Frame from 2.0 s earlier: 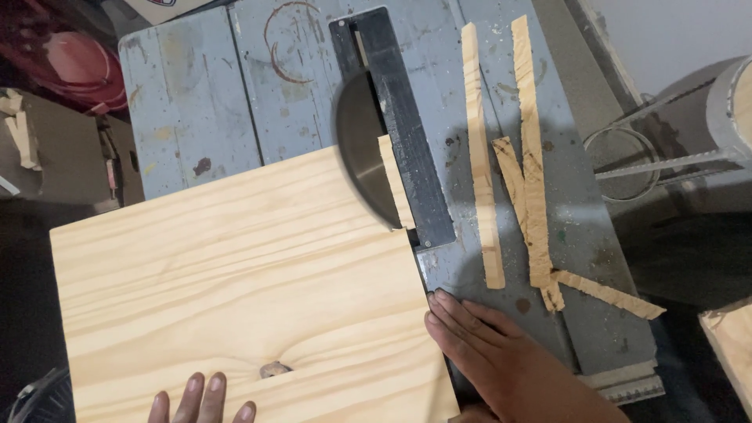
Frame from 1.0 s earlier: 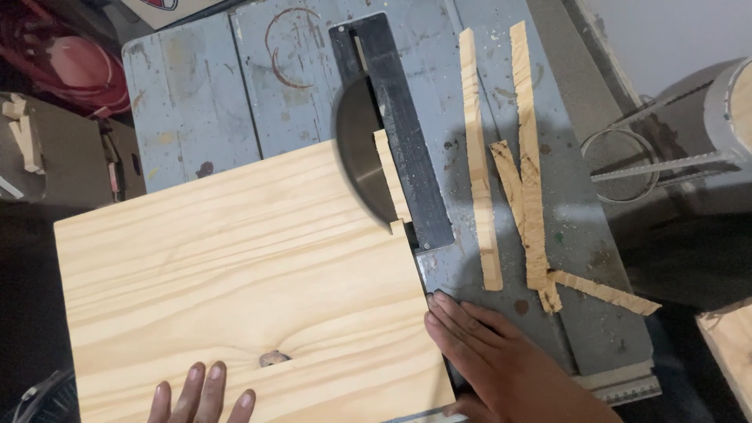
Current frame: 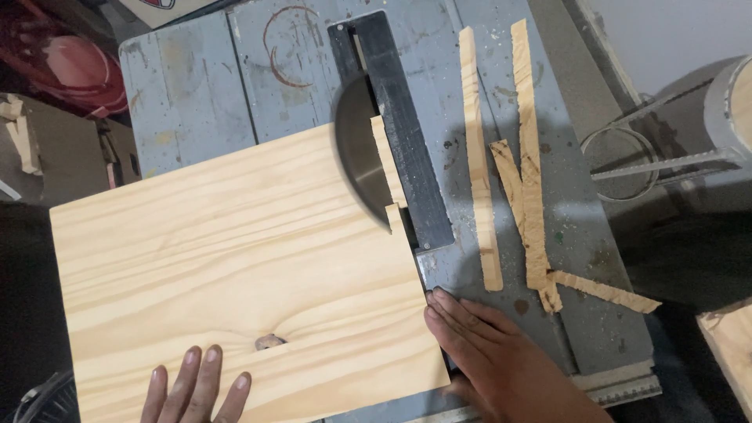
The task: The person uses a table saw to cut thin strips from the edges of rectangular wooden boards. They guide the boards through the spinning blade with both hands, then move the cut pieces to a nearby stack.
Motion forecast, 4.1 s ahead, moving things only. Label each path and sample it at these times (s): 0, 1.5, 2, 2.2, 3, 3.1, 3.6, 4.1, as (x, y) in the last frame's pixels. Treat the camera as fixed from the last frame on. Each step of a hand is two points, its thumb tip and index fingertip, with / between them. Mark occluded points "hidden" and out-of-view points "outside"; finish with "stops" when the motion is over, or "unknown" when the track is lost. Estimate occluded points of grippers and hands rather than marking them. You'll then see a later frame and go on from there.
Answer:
wide pine board: (240, 290) (231, 258) (230, 248) (229, 246) (232, 237) (232, 235) (232, 229) (230, 223)
short pale offcut strip: (388, 161) (379, 134) (377, 124) (376, 122) (375, 114) (375, 112) (375, 106) (373, 99)
left hand: (244, 412)/(242, 372) (253, 407)/(236, 341) (252, 398)/(236, 334) (275, 390)/(242, 328) (338, 358)/(315, 300) (338, 356)/(314, 298) (336, 347)/(314, 291) (333, 339)/(312, 284)
right hand: (436, 388)/(425, 315) (431, 351)/(420, 311) (428, 344)/(423, 321) (426, 338)/(422, 321) (424, 331)/(422, 320) stops

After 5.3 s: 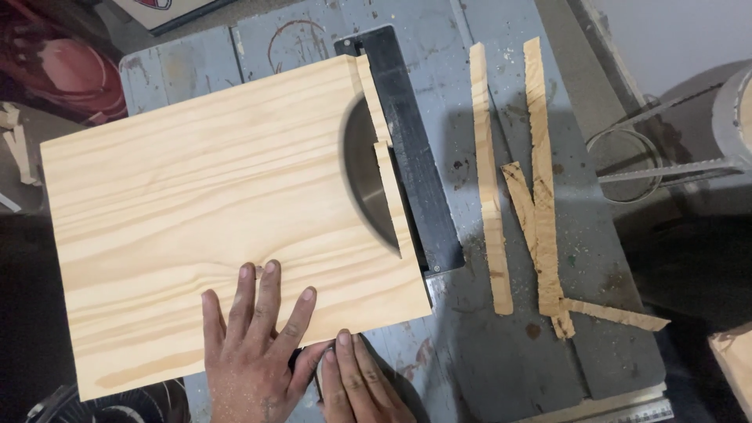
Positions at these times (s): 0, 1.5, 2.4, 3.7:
wide pine board: (230, 226) (225, 196) (226, 190) (225, 180)
short pale offcut strip: (374, 100) (366, 74) (366, 66) (365, 54)
left hand: (329, 344)/(313, 288) (322, 314)/(308, 259) (323, 304)/(308, 251) (318, 293)/(307, 241)
right hand: (313, 394)/(326, 356) (303, 373)/(320, 328) (301, 370)/(319, 317) (297, 359)/(319, 306)

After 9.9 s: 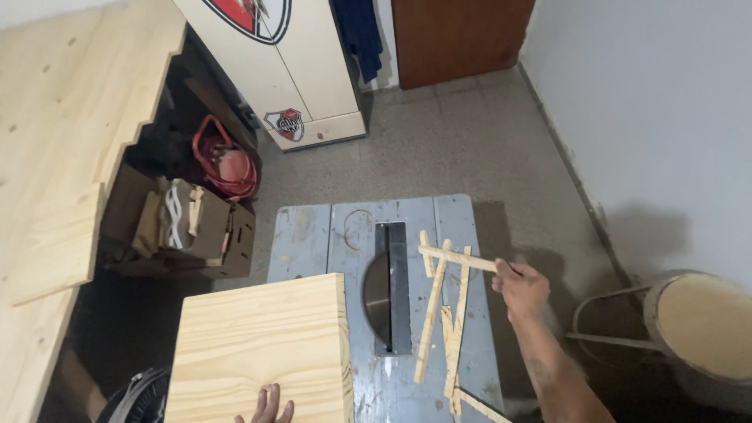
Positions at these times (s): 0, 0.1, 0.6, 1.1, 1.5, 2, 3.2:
medium pine offcut strip: (462, 258) (468, 269) (511, 321) (470, 303) (470, 303) (470, 303) (457, 286)
short pale offcut strip: (427, 255) (427, 255) (427, 255) (427, 255) (427, 255) (427, 255) (426, 275)
long rough wood strip: (459, 320) (459, 320) (459, 320) (459, 320) (459, 320) (459, 320) (450, 305)
right hand: (498, 259)/(499, 269) (507, 269)/(507, 280) (533, 358)/(535, 360) (484, 353)/(485, 347) (484, 413)/(488, 411) (430, 354)/(465, 314) (418, 334)/(420, 302)

